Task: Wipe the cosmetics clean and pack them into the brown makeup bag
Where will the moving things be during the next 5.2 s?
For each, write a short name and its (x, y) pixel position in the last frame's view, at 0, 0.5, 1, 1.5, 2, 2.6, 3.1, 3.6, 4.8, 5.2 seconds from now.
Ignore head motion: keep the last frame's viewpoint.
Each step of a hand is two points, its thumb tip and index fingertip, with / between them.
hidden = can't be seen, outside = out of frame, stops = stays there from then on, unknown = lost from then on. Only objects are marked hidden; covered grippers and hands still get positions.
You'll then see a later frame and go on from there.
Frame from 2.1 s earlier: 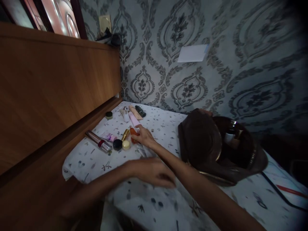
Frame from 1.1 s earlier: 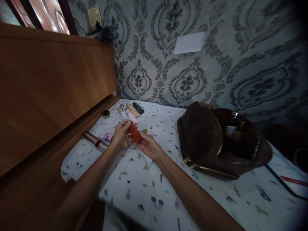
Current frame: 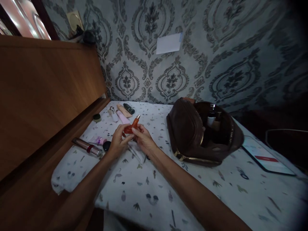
orange glass bottle with gold cap: (133, 126) (133, 128) (159, 132) (241, 132) (257, 134) (238, 139) (222, 143) hidden (211, 142) (211, 142)
left hand: (133, 135)/(132, 126) (128, 129)/(131, 127) (156, 138)/(155, 127) (210, 140)/(208, 122) (202, 150)/(208, 143) (182, 154)/(215, 155) (179, 153)/(214, 155) (186, 153)/(215, 154) (185, 164)/(210, 157) (163, 158)/(173, 156)
right hand: (132, 128)/(134, 126) (138, 120)/(138, 122) (169, 119)/(169, 122) (280, 121)/(256, 117) (287, 127)/(272, 122) (254, 134)/(249, 130) (230, 139)/(223, 138) (220, 147)/(221, 149) (236, 149)/(222, 147) (234, 148)/(226, 151)

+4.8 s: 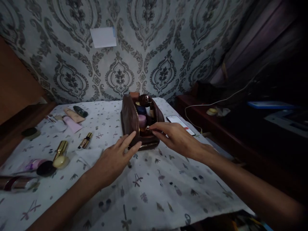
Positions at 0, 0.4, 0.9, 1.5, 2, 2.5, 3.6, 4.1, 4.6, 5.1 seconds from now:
small cream jar with yellow lid: (61, 162) (61, 162) (61, 162) (61, 162) (61, 162) (61, 162) (68, 140) (72, 138) stops
gold lipstick tube: (61, 150) (61, 150) (61, 150) (61, 150) (60, 145) (55, 139) (61, 142) hidden hidden hidden
left hand: (127, 155)/(142, 142) (110, 157)/(119, 151) (94, 148)/(103, 145) (26, 146)/(36, 140) (58, 147)/(55, 148) (55, 143)/(49, 141) (57, 146)/(57, 143) (63, 136)/(68, 137) (72, 140)/(72, 134) (72, 140)/(72, 133)
right hand: (154, 131)/(148, 132) (153, 130)/(151, 134) (106, 150)/(116, 157) (79, 147)/(79, 145) (78, 144)/(78, 146) (77, 144)/(76, 146) (65, 138)/(67, 139) (68, 140)/(69, 133) (72, 137)/(71, 131) (74, 135)/(73, 132)

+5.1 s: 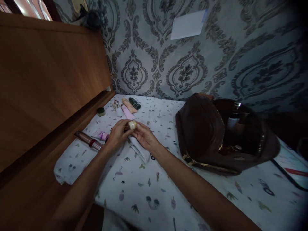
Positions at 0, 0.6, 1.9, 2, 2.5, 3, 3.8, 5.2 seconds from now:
small cream jar with yellow lid: (132, 125) (134, 125) (133, 125) (133, 125) (134, 126) (136, 126) (181, 147) hidden
left hand: (132, 129)/(133, 122) (134, 131)/(133, 118) (133, 130)/(133, 124) (134, 130)/(133, 124) (134, 129)/(133, 124) (136, 130)/(135, 123) (159, 137)/(161, 128) (216, 158)/(236, 158)
right hand: (136, 124)/(134, 122) (137, 121)/(136, 122) (141, 118)/(137, 124) (140, 119)/(137, 123) (137, 122)/(136, 124) (139, 124)/(137, 123) (195, 154)/(172, 136) (236, 138)/(235, 138)

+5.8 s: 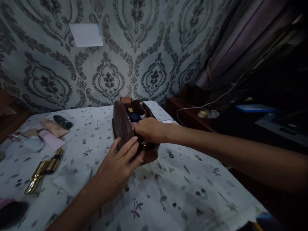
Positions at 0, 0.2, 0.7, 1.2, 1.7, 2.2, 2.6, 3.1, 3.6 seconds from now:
right hand: (142, 137)/(137, 133) (140, 132)/(139, 133) (139, 136)/(137, 135) (135, 129)/(135, 129) (135, 128)/(135, 128) (135, 116)/(133, 119) (142, 116)/(137, 117) (145, 116)/(143, 118) (146, 112)/(141, 111)

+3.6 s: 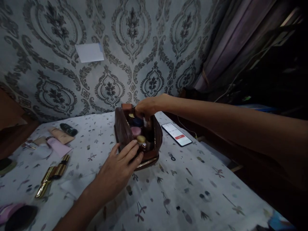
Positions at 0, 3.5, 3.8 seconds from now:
left hand: (132, 162)/(142, 154) (130, 124)/(132, 118) (133, 123)/(134, 116)
right hand: (145, 117)/(141, 116) (145, 127)/(139, 122) (143, 119)/(141, 117)

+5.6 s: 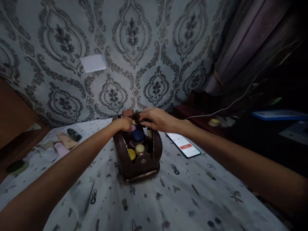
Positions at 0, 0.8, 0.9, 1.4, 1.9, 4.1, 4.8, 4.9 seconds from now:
cream squeeze tube: (48, 145) (48, 145) (48, 145) hidden hidden (7, 131) (79, 159) (79, 158)
left hand: (130, 132)/(130, 128) (131, 130)/(132, 128) (130, 128)/(132, 125) (72, 142)/(78, 138) (44, 175)/(50, 173) (18, 137)/(7, 136) (75, 177)/(74, 161) (75, 178)/(74, 160)
right hand: (142, 123)/(140, 125) (140, 123)/(138, 124) (139, 123)/(137, 124) (126, 161)/(121, 163) (72, 192)/(87, 198) (76, 179)/(80, 184) (68, 175)/(76, 177) (67, 176)/(76, 176)

